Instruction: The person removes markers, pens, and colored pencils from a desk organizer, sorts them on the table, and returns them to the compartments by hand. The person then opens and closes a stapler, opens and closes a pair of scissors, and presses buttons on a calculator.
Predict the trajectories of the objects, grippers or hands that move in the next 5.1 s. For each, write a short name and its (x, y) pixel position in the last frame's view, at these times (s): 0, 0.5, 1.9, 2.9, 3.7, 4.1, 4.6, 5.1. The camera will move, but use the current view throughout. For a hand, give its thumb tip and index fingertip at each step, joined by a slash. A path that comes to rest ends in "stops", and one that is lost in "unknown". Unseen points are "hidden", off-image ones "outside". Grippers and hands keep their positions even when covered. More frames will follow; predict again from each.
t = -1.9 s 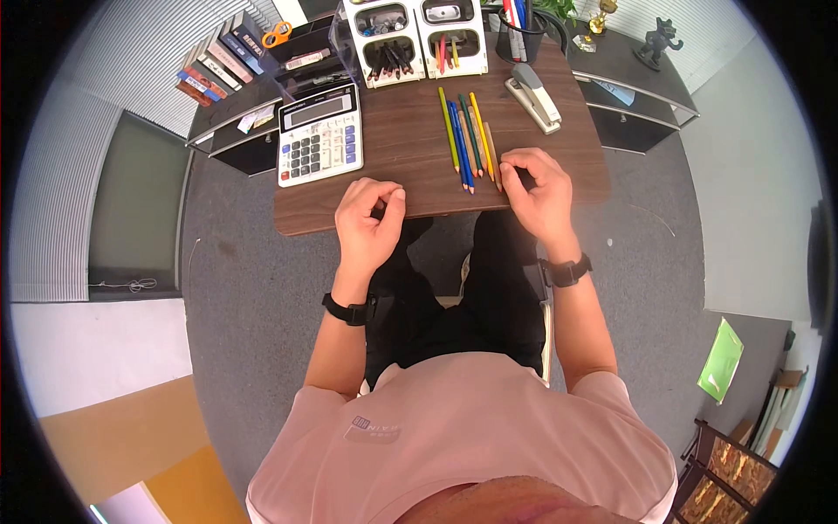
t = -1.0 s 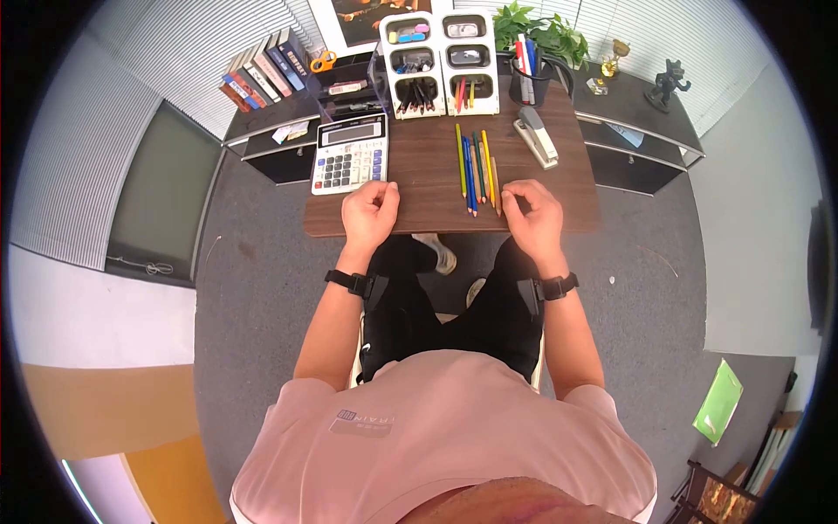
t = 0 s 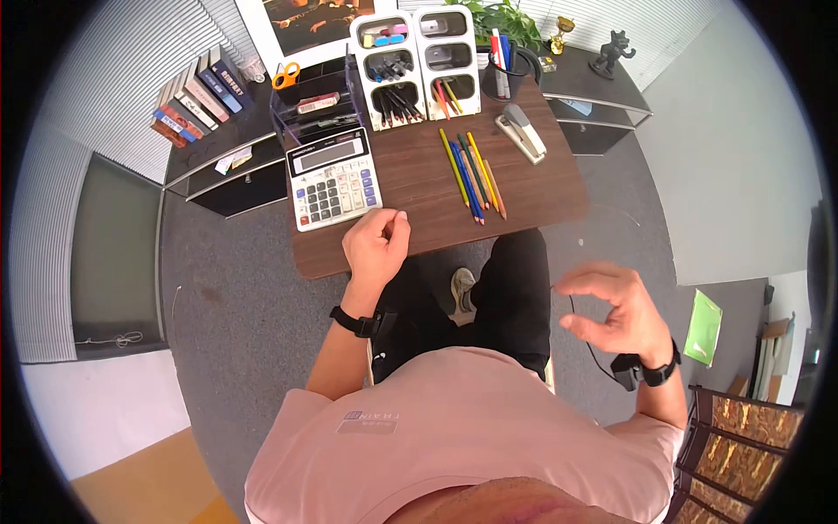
yellow colored pencils: (487, 177) (487, 177) (488, 167) (489, 155) (479, 157) (445, 220) (454, 215) (456, 205)
left hand: (401, 215)/(397, 221) (399, 212)/(394, 217) (400, 213)/(396, 218) (402, 215)/(398, 218) (401, 212)/(399, 208) (377, 184)/(416, 182) (423, 191)/(451, 206) (413, 192)/(438, 198)
right hand: (564, 318)/(568, 290) (590, 289)/(582, 261) (505, 198)/(508, 179) (508, 176)/(517, 178) (506, 192)/(511, 193) (475, 232)/(480, 226) (471, 225)/(470, 210) (477, 211)/(473, 195)

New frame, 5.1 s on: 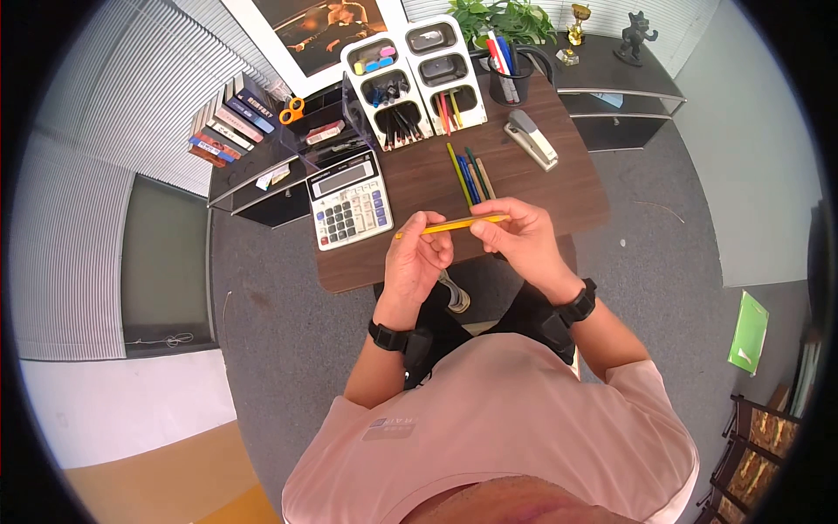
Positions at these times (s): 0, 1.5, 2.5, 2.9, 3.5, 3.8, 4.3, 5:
yellow colored pencils: (453, 225) (519, 128) (469, 102) (462, 104) stops
lime green pencil: (460, 177) (460, 177) (460, 177) (460, 177) (460, 177) (460, 177) (460, 177) (439, 209)
left hand: (413, 214)/(437, 219) (410, 228)/(411, 219) (427, 237)/(423, 232) (427, 237)/(423, 230) (430, 235)/(426, 230) stops
right hand: (472, 231)/(469, 215) (525, 140)/(527, 120) (460, 103)/(461, 90) (464, 108)/(469, 93) (507, 140)/(505, 131) (514, 196)/(514, 188) (479, 228)/(492, 218) (504, 219)/(516, 213)

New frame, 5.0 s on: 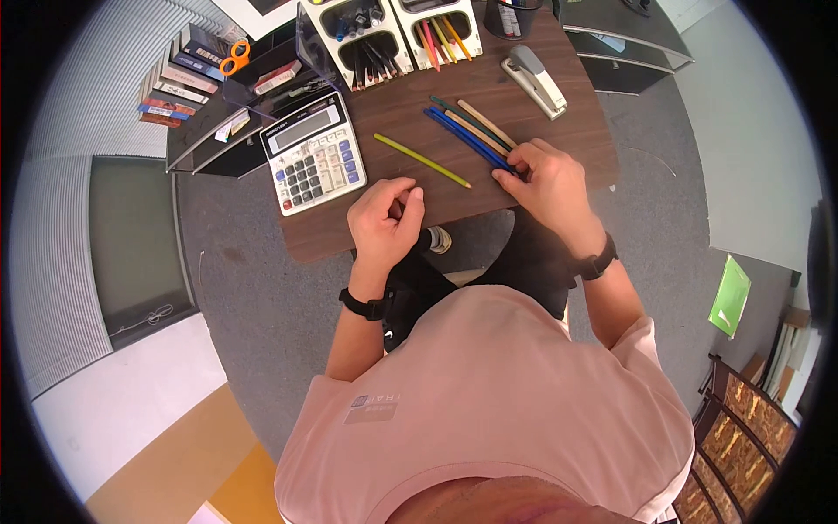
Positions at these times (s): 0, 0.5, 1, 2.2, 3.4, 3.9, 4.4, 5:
blue colored pencils: (471, 140) (466, 135) (458, 137) (426, 180) (532, 39) (518, 34) (445, 27) (438, 33)
lime green pencil: (423, 161) (404, 184) stops
left hand: (418, 191)/(412, 186) (415, 190)/(410, 185) (415, 190)/(410, 185) (390, 185)/(420, 168) (403, 187)/(402, 186) stops
right hand: (501, 174)/(516, 167) (502, 165)/(516, 168) (498, 172)/(508, 171) (486, 165)/(470, 156) (576, 44)/(568, 34) (561, 38)/(552, 29) (464, 32)/(461, 17) (445, 40)/(446, 26)

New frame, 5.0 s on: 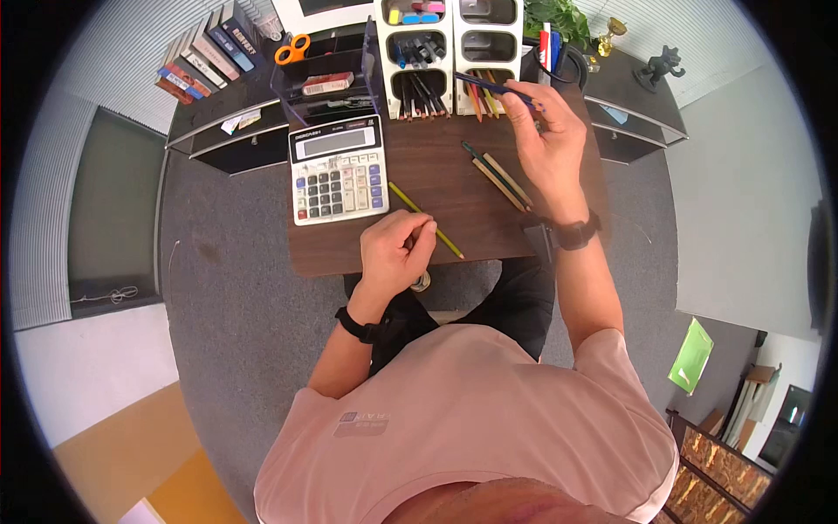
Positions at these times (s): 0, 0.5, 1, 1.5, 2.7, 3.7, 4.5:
blue colored pencils: (498, 89) (492, 92) (548, 88) (506, 95) stops
right hand: (506, 98)/(508, 86) (499, 103)/(502, 88) (559, 102)/(563, 89) (503, 102)/(504, 85) (527, 209)/(530, 203) (519, 212)/(526, 200) (518, 211)/(525, 201)

